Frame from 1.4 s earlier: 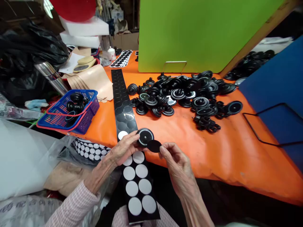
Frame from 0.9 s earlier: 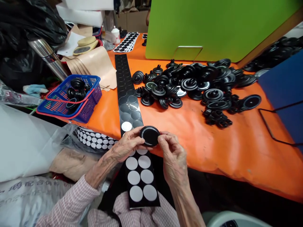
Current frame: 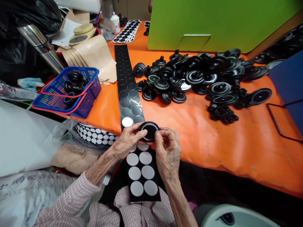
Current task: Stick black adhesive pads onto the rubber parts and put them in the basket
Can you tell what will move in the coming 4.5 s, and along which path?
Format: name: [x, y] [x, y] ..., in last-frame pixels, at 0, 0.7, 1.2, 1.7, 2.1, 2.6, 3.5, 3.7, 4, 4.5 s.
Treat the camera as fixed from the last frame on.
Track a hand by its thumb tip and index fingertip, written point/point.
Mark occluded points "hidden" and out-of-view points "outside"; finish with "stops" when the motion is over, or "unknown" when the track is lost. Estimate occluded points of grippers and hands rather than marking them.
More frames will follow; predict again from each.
long black adhesive pad strip: [133, 118] [133, 118] [130, 116] [132, 113] [130, 110] [113, 108] stops
round black rubber part: [149, 131] [120, 119] hidden hidden hidden hidden hidden hidden hidden hidden
round black adhesive pad: [150, 132] [120, 119] hidden hidden hidden hidden hidden hidden hidden hidden
round black rubber part: hidden hidden hidden hidden hidden hidden [167, 105] [161, 111] [150, 126] [147, 133]
round black adhesive pad: hidden hidden hidden hidden [136, 119] [133, 123] [172, 132] [171, 132] [159, 135] [148, 134]
left hand: [150, 131]/[154, 125] [118, 115]/[124, 111] [113, 122]/[112, 121] [135, 122]/[134, 123] [133, 120]/[131, 123] [127, 116]/[122, 122] [172, 106]/[173, 98] [168, 106]/[164, 105] [150, 123]/[152, 125] [146, 139]/[150, 127]
right hand: [158, 132]/[157, 135] [122, 115]/[128, 123] [135, 119]/[135, 113] [140, 127]/[140, 119] [136, 121]/[133, 119] [140, 129]/[133, 125] [186, 135]/[179, 136] [184, 136]/[177, 133] [172, 135]/[170, 141] [158, 134]/[155, 138]

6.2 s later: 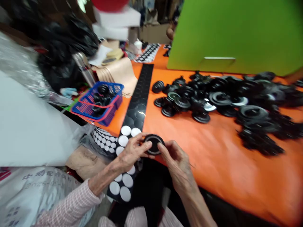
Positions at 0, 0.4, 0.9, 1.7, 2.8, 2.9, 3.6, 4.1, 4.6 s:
round black rubber part: [153, 144] [108, 90] [106, 90] [104, 91] stops
round black adhesive pad: [153, 144] [108, 90] [106, 90] [104, 91] stops
round black rubber part: hidden hidden hidden hidden hidden hidden [165, 124] [172, 137] [171, 152]
round black adhesive pad: hidden hidden hidden [144, 125] [212, 146] [212, 148] [207, 155] [191, 161] [184, 161]
round black rubber part: hidden hidden hidden hidden [185, 114] [184, 123] stops
left hand: [157, 144]/[155, 139] [103, 89]/[100, 83] [132, 122]/[128, 125] [128, 130]/[127, 132] [179, 121]/[185, 109] [176, 129]/[183, 119] [166, 126]/[165, 123] [170, 127]/[169, 133] [173, 157]/[172, 145]
right hand: [160, 144]/[162, 150] [124, 90]/[126, 91] [142, 140]/[140, 133] [150, 126]/[143, 128] [223, 152]/[214, 149] [221, 154]/[213, 151] [215, 157]/[207, 156] [202, 162]/[201, 151] [195, 164]/[190, 167]

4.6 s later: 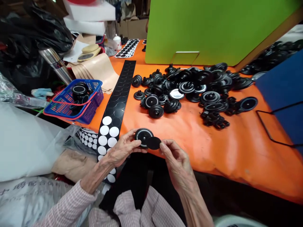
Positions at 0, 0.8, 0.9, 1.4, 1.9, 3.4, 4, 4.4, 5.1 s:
round black rubber part: [144, 137] [145, 141] [145, 141] [145, 141] [144, 141] [202, 136] [155, 139] [154, 139] [150, 136]
round black adhesive pad: [153, 143] [147, 142] [146, 142] [145, 142] [144, 142] hidden hidden hidden hidden
small black cap: hidden hidden hidden hidden hidden [217, 140] [180, 142] [162, 142] [151, 141]
left hand: [144, 141]/[145, 132] [145, 147]/[147, 135] [145, 147]/[147, 135] [145, 147]/[147, 135] [143, 142]/[145, 135] [199, 138]/[203, 136] [158, 136]/[158, 136] [156, 137]/[158, 136] [152, 140]/[152, 133]
right hand: [161, 143]/[159, 147] [155, 141]/[153, 145] [154, 141]/[153, 145] [152, 141]/[152, 145] [151, 142]/[151, 144] [220, 133]/[215, 142] [182, 146]/[180, 137] [160, 146]/[160, 138] [154, 140]/[153, 136]

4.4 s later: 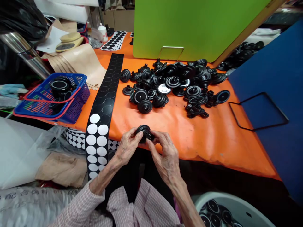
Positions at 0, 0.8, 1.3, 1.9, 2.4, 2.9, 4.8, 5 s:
round black rubber part: [143, 134] [139, 131] [135, 132] [128, 131] [110, 118] [53, 90] hidden hidden
small black cap: [151, 136] [140, 136] [138, 136] [129, 131] [112, 117] hidden hidden hidden
round black rubber part: [145, 107] [145, 107] [145, 107] [145, 107] [145, 107] [145, 107] [139, 133] [139, 134]
left hand: [145, 132]/[147, 130] [141, 135]/[141, 128] [140, 142]/[139, 129] [128, 127]/[134, 127] [111, 110]/[115, 113] [58, 79]/[44, 73] [138, 129]/[141, 129] [140, 130]/[142, 129]
right hand: [149, 140]/[149, 132] [143, 135]/[143, 131] [141, 137]/[138, 129] [139, 130]/[134, 130] [129, 139]/[128, 130] unknown

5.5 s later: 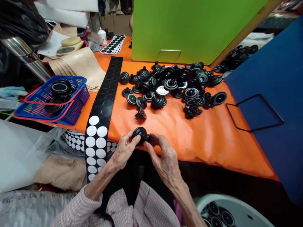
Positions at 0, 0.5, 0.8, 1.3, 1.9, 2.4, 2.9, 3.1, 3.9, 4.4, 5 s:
round black rubber part: [140, 136] [141, 135] [136, 135] [135, 131] [124, 117] [121, 116] stops
small black cap: [148, 138] [143, 139] [138, 140] [137, 135] hidden hidden hidden hidden hidden hidden hidden
round black rubber part: hidden hidden hidden hidden hidden [146, 120] [136, 128] [136, 131] [141, 134] [142, 135] [141, 129]
small black cap: hidden hidden hidden hidden hidden hidden [180, 117] [174, 126] [150, 137] [144, 139] [143, 135]
left hand: [144, 136]/[146, 133] [146, 139]/[145, 131] [139, 138]/[140, 132] [138, 128]/[140, 126] [132, 113]/[131, 110] [141, 122]/[140, 119] [133, 123]/[134, 124] [134, 126]/[135, 128] [144, 134]/[144, 130] [146, 137]/[146, 132] [143, 135]/[140, 127]
right hand: [147, 143]/[147, 136] [146, 139]/[146, 134] [140, 138]/[140, 137] [138, 132]/[136, 129] [183, 116]/[187, 113] [154, 117]/[145, 123] [178, 117]/[179, 121] [178, 127]/[177, 133] [147, 139]/[145, 131] [146, 138]/[145, 134] [143, 137]/[144, 130]

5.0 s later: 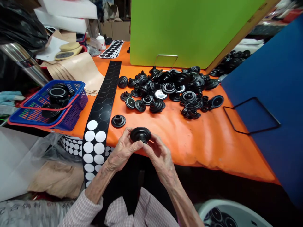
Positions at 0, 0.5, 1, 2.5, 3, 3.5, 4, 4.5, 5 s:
round black rubber part: [141, 135] [141, 136] [144, 133] [130, 121] stops
round black rubber part: hidden hidden hidden [148, 140] [143, 141] [138, 138] [143, 140] [144, 141] [147, 141]
round black rubber part: hidden hidden hidden [154, 141] [159, 122] stops
small black cap: hidden hidden hidden hidden hidden [194, 114] [177, 134] [153, 144] [150, 147]
left hand: [143, 141]/[139, 132] [141, 143]/[139, 132] [143, 136]/[141, 129] [152, 139]/[156, 133] [141, 138]/[147, 132] [139, 130]/[138, 133] [143, 139]/[144, 137] [149, 142]/[146, 137] [153, 146]/[151, 138]
right hand: [142, 143]/[143, 135] [142, 144]/[145, 135] [146, 140]/[147, 131] [145, 150]/[150, 132] [147, 125]/[154, 118] [191, 116]/[188, 119] [175, 136]/[172, 134] [151, 148]/[149, 139] [152, 146]/[150, 142]

